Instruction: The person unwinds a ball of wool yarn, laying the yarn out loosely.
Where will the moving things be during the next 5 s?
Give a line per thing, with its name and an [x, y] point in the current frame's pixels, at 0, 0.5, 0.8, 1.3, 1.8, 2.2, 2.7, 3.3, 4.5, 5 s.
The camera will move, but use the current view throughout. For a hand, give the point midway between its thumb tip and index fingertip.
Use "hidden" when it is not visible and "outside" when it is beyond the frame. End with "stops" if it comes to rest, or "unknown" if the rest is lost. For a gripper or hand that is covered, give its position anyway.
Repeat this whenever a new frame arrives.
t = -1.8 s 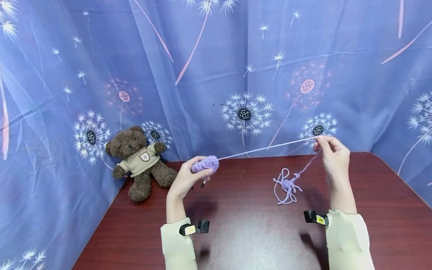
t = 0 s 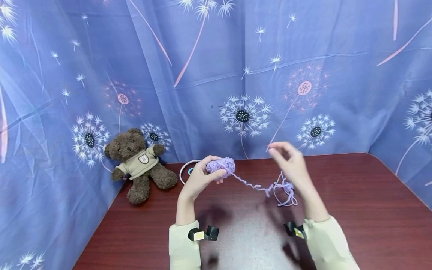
lavender ball of yarn: [222, 167] [221, 164] [219, 164] [212, 162] [196, 163] [198, 162] [218, 162] [221, 170] [186, 156] [205, 155]
left hand: [226, 167] [225, 164] [224, 164] [216, 162] [200, 161] [202, 161] [222, 162] [225, 170] [188, 155] [209, 155]
right hand: [272, 148] [235, 173] [241, 171] [277, 148] [316, 140] [325, 142] [248, 163] [252, 161] [310, 139] [267, 153]

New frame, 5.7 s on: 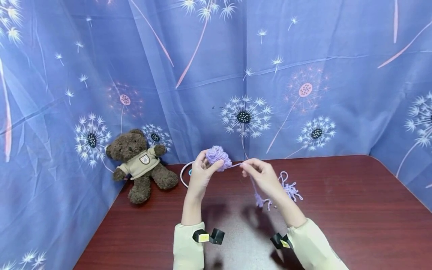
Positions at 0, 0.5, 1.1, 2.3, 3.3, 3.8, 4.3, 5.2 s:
lavender ball of yarn: [218, 157] [218, 162] [204, 162] [214, 158] [228, 159] [217, 156] [226, 167] [236, 184]
left hand: [222, 157] [219, 159] [204, 159] [214, 156] [229, 160] [217, 157] [225, 166] [239, 172]
right hand: [243, 166] [276, 147] [313, 140] [285, 147] [232, 176] [244, 168] [260, 158] [280, 147]

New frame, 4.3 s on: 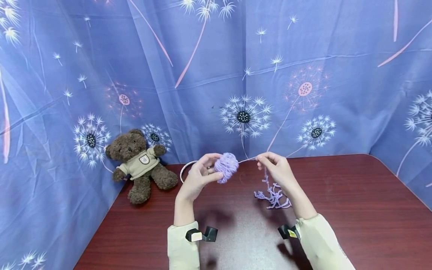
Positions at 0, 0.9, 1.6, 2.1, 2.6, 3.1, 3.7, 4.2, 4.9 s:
lavender ball of yarn: [226, 167] [236, 184] [232, 179] [211, 169] [203, 168] [192, 161] [212, 158] [226, 159] [229, 169]
left hand: [225, 166] [239, 172] [242, 174] [218, 167] [206, 166] [194, 159] [215, 155] [230, 157] [235, 167]
right hand: [259, 158] [280, 146] [295, 142] [316, 140] [322, 143] [325, 145] [305, 148] [237, 170] [250, 161]

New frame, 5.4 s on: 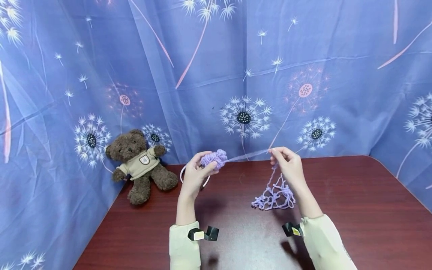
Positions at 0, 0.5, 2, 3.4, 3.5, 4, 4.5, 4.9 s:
lavender ball of yarn: [214, 160] [204, 162] [190, 162] [217, 160] [215, 160] [216, 161] [204, 158] [198, 158]
left hand: [217, 159] [208, 160] [191, 155] [221, 157] [220, 158] [215, 160] [204, 158] [197, 159]
right hand: [273, 151] [289, 145] [314, 146] [240, 171] [244, 168] [270, 153] [291, 146] [310, 144]

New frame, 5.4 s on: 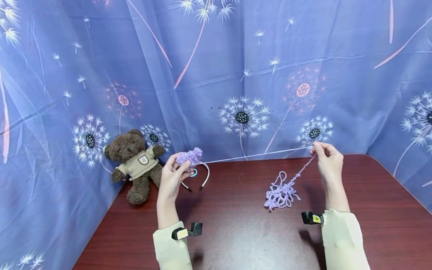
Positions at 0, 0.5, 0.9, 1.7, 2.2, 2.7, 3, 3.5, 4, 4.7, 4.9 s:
lavender ball of yarn: [190, 158] [198, 165] [208, 167] [191, 160] [190, 159] [209, 159] [222, 161] [229, 162] [232, 163] [218, 165] [214, 165]
left hand: [190, 158] [199, 161] [212, 161] [194, 162] [189, 157] [209, 157] [221, 160] [230, 161] [232, 162] [220, 164] [215, 163]
right hand: [316, 144] [317, 143] [318, 143] [334, 148] [328, 150] [300, 157] [294, 156] [278, 154] [248, 168] [291, 143] [305, 140]

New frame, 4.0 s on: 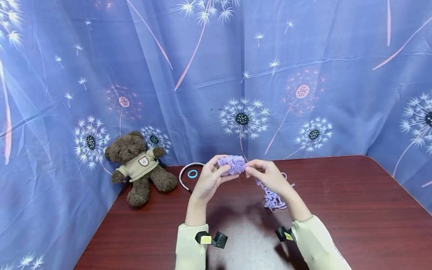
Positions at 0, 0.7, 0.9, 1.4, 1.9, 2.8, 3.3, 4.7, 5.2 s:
lavender ball of yarn: [232, 164] [218, 166] [214, 166] [200, 164] [211, 165] [215, 165] [201, 164] [222, 165] [222, 168]
left hand: [233, 163] [220, 165] [216, 164] [201, 162] [212, 162] [216, 163] [202, 162] [223, 163] [223, 166]
right hand: [248, 168] [291, 144] [305, 141] [324, 143] [305, 147] [275, 154] [313, 144] [241, 168] [265, 154]

